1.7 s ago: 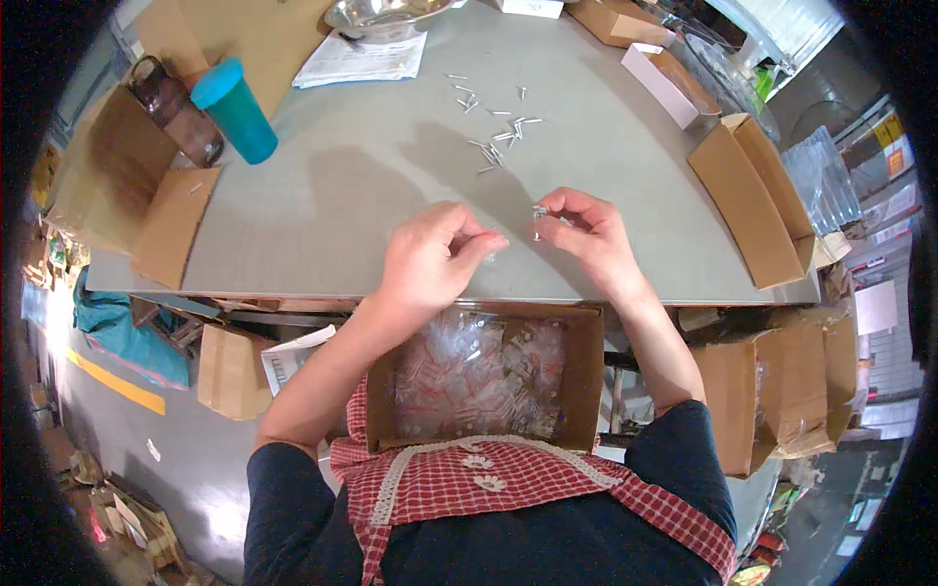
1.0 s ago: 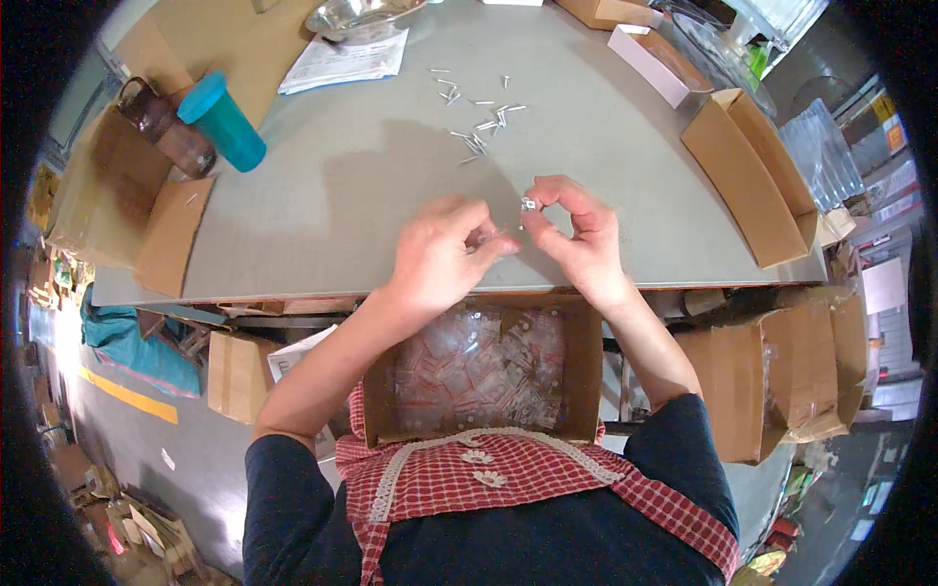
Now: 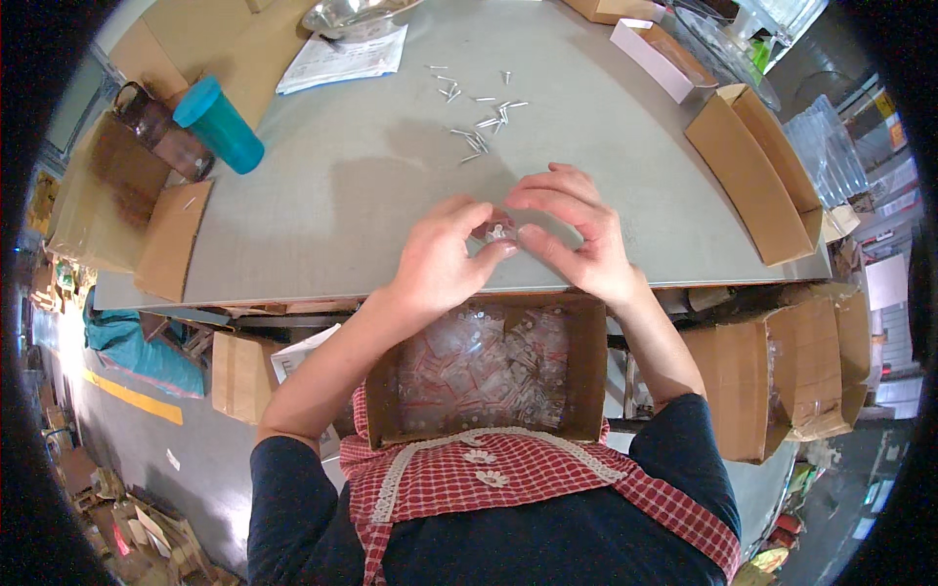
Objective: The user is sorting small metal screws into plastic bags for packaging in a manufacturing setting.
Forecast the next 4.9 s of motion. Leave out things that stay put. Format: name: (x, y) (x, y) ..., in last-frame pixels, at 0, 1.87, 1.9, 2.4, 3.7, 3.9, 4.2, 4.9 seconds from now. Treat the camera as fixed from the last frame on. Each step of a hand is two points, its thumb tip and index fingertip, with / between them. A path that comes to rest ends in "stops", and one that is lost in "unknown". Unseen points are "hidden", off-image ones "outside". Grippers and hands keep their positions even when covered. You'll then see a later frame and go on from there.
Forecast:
small clear zip bag: (498, 233) (591, 324) (595, 324) (798, 365) hidden hidden hidden hidden
small clear zip bag: hidden hidden hidden hidden (496, 310) (462, 236) (424, 216) (436, 215)
bunch of small silver screws: (498, 231) (587, 333) (590, 333) hidden hidden hidden hidden hidden
left hand: (508, 247)/(498, 224) (590, 298)/(588, 299) (591, 300)/(590, 300) (509, 355)/(500, 339) (492, 277)/(500, 266) (451, 209)/(450, 205) (441, 198)/(419, 212) (456, 211)/(439, 213)
right hand: (526, 237)/(524, 217) (616, 320)/(612, 316) (619, 323)/(614, 319) (739, 352)/(743, 342) (518, 296)/(516, 281) (514, 187)/(512, 179) (497, 147)/(511, 139) (532, 154)/(531, 147)

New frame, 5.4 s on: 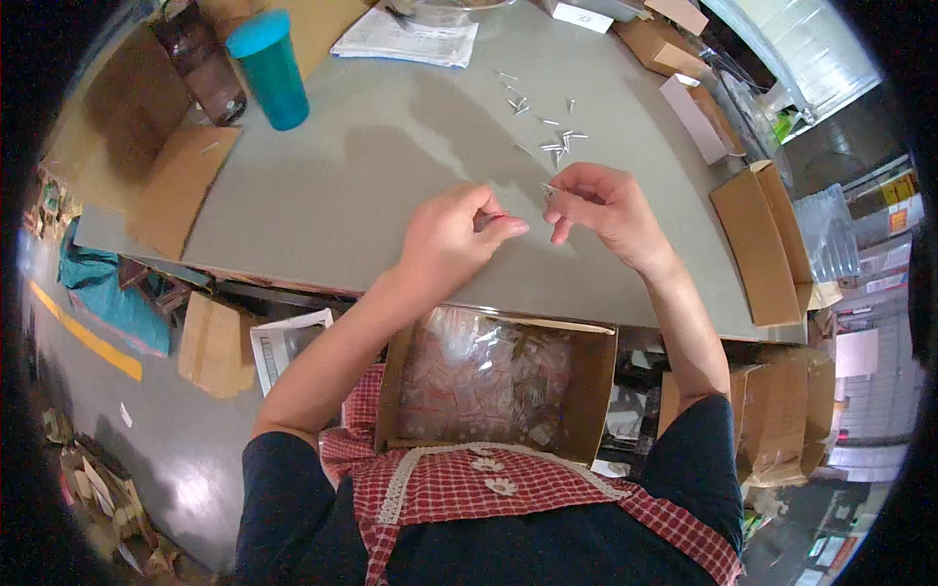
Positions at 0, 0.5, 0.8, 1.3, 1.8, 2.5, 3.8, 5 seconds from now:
small clear zip bag: (495, 221) (509, 221) (512, 219) (528, 222) (571, 257) (635, 347) hidden hidden
bunch of small silver screws: (551, 190) (527, 215) (512, 219) (525, 223) (566, 267) (631, 355) hidden hidden
left hand: (517, 227)/(492, 223) (516, 230)/(502, 207) (517, 228)/(507, 203) (523, 241)/(518, 209) (564, 229)/(562, 219) (610, 315)/(602, 318) (487, 375)/(486, 365) (535, 285)/(538, 272)
right hand: (555, 201)/(550, 199) (535, 225)/(530, 206) (545, 218)/(536, 195) (560, 225)/(565, 216) (598, 241)/(596, 237) (656, 336)/(648, 338) (714, 402)/(717, 392) (560, 300)/(560, 289)

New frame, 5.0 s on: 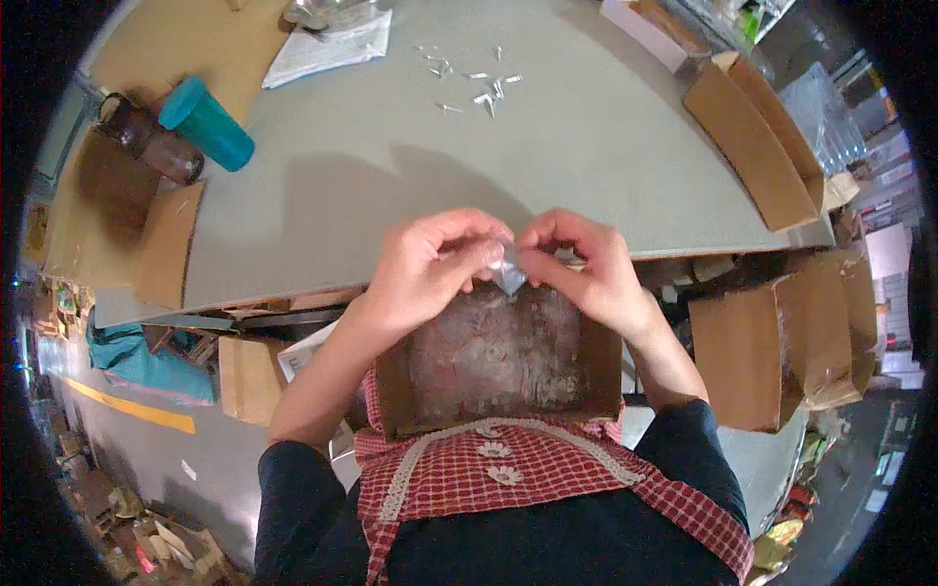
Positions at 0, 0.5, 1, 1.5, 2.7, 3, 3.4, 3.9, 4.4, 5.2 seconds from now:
small clear zip bag: (507, 270) (449, 173) (453, 179) hidden (446, 171) (444, 169) (446, 167) (489, 150) (546, 235) (806, 317)
bunch of small silver screws: hidden hidden hidden (514, 98) (449, 135) (444, 140) (447, 167) (484, 155) (543, 245) hidden
left hand: (497, 248)/(499, 233) (429, 175)/(431, 154) (437, 174)/(445, 164) (441, 170)/(418, 187) (457, 177)/(435, 172) (460, 178)/(440, 165) (462, 177)/(447, 159) (454, 174)/(446, 155) (542, 209)/(538, 204) (530, 356)/(514, 345)
right hand: (530, 257)/(528, 245) (531, 86)/(527, 79) (523, 91)/(529, 88) (527, 106)/(532, 99) (449, 149)/(451, 138) (450, 151)/(452, 138) (474, 162)/(462, 148) (518, 149)/(524, 141) (563, 212)/(561, 206) (768, 319)/(769, 310)

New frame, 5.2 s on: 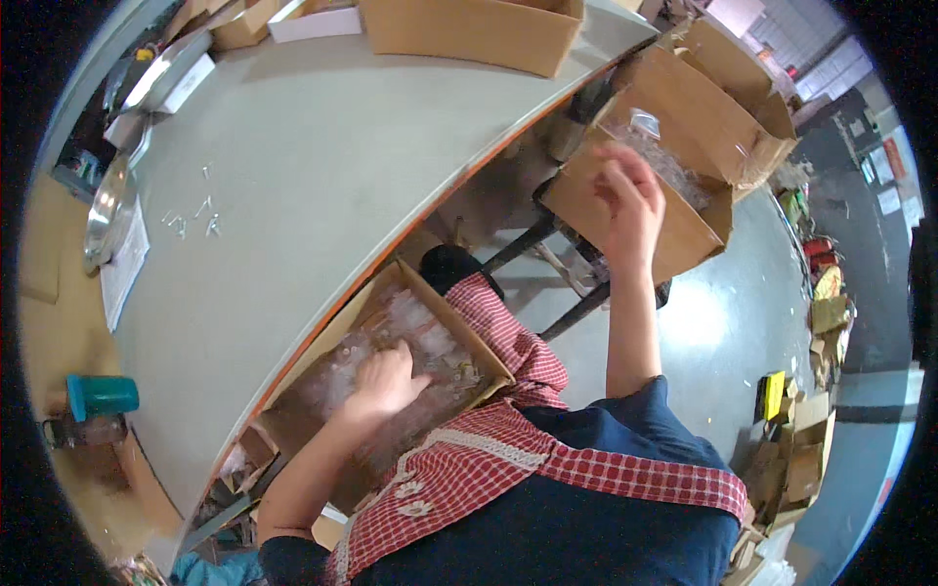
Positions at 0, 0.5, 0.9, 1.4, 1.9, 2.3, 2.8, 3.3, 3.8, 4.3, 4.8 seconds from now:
small clear zip bag: hidden (387, 358) (309, 350) (238, 300) (220, 296) (203, 286) (183, 296) (199, 289) (215, 288) (204, 291) (220, 274)
bunch of small silver screws: hidden hidden hidden hidden (245, 215) (206, 254) (218, 243) (194, 243) (189, 262) (209, 285) (223, 276)
left hand: (417, 371)/(401, 371) (375, 359)/(370, 355) (298, 373)/(285, 358) (222, 293)/(222, 285) (199, 296)/(199, 290) (198, 298)/(200, 291) (187, 289)/(186, 297) (206, 285)/(199, 301) (223, 288)/(211, 294) (218, 290)/(204, 287) (221, 290)/(218, 279)
right hand: (600, 165)/(593, 156) (419, 252)/(404, 238) (321, 334)/(304, 324) (231, 216)/(214, 219) (250, 208)/(247, 200) (213, 252)/(208, 245) (222, 251)/(215, 245) (199, 251)/(198, 244) (196, 271)/(190, 262) (207, 283)/(195, 278) (221, 257)/(221, 247)

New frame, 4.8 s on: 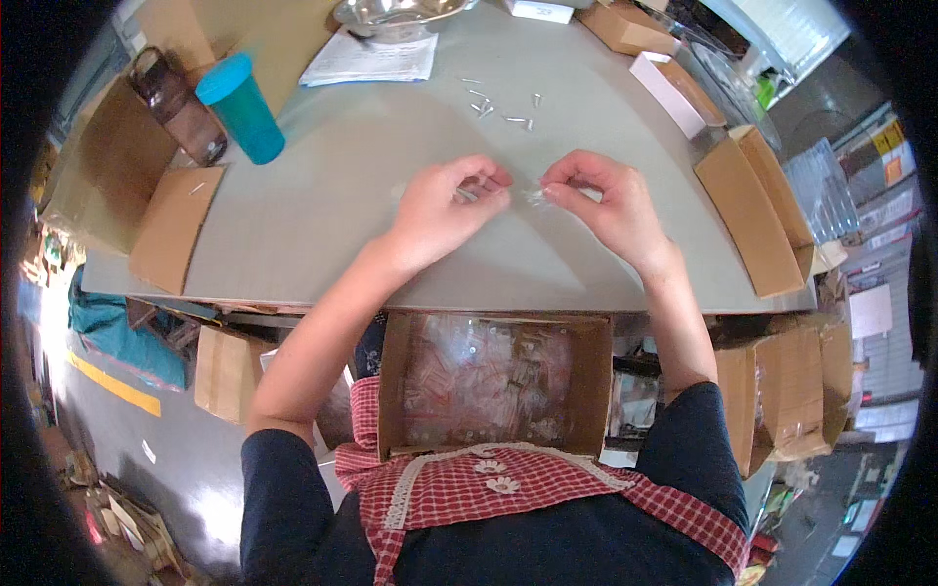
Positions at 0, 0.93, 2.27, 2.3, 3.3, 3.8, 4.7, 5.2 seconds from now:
small clear zip bag: (533, 196) (695, 309) hidden hidden hidden hidden hidden hidden
small clear zip bag: hidden hidden (503, 314) (504, 313) (462, 165) (475, 198) (480, 175) (473, 161)
bunch of small silver screws: hidden hidden hidden hidden hidden hidden (553, 100) (525, 105)
left hand: (508, 201)/(508, 189) (583, 346)/(567, 348) (496, 331)/(494, 334) (495, 330)/(493, 331) (463, 156)/(472, 147) (473, 177)/(479, 170) (478, 166)/(480, 157) (480, 163)/(464, 165)
right hand: (556, 191)/(559, 184) (713, 324)/(704, 326) (537, 335)/(534, 318) (528, 339)/(527, 322) (553, 149)/(545, 136) (542, 128)/(536, 126) (567, 106)/(565, 97) (552, 107)/(549, 101)

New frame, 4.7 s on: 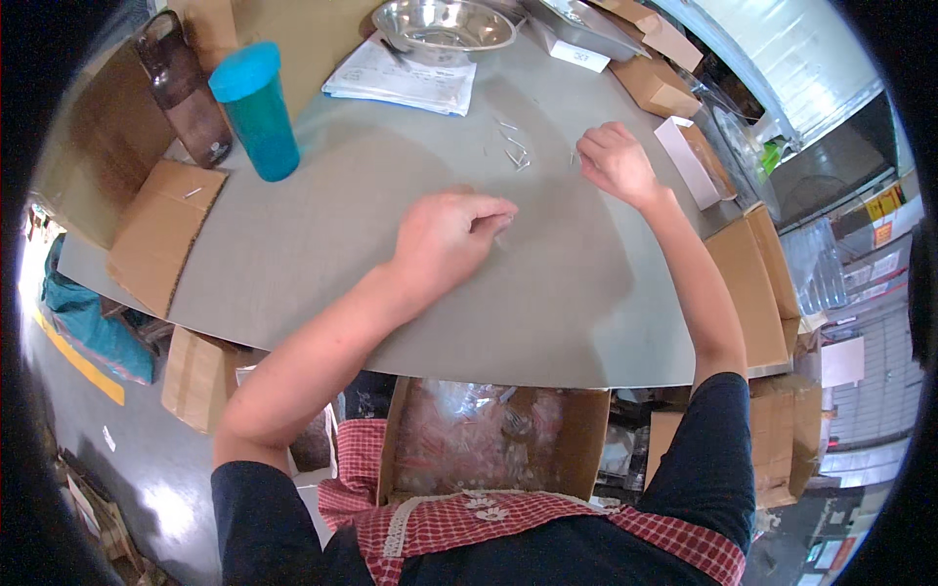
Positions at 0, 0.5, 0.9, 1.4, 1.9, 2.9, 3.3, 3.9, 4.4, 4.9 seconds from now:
small clear zip bag: (503, 231) (498, 217) (494, 205) (501, 211) (504, 213) (583, 310) (600, 373) (624, 422) (724, 418) hidden
bunch of small silver screws: (576, 157) (548, 159) (524, 161) (532, 193) (505, 208) (583, 317) (599, 380) (621, 427) (721, 417) hidden
left hand: (502, 222)/(504, 213) (505, 220)/(487, 219) (512, 220)/(477, 213) (497, 225)/(485, 211) (504, 227)/(494, 210) (563, 296)/(563, 282) (602, 350)/(596, 347) (629, 404)/(624, 399) (559, 440)/(548, 429) (511, 419)/(508, 407)
right hand: (588, 164)/(588, 156) (573, 163)/(571, 157) (538, 167)/(535, 159) (535, 205)/(537, 195) (528, 214)/(517, 199) (611, 296)/(617, 289) (624, 361)/(623, 354) (640, 413)/(634, 408) (716, 438)/(715, 434) (646, 409)/(649, 397)

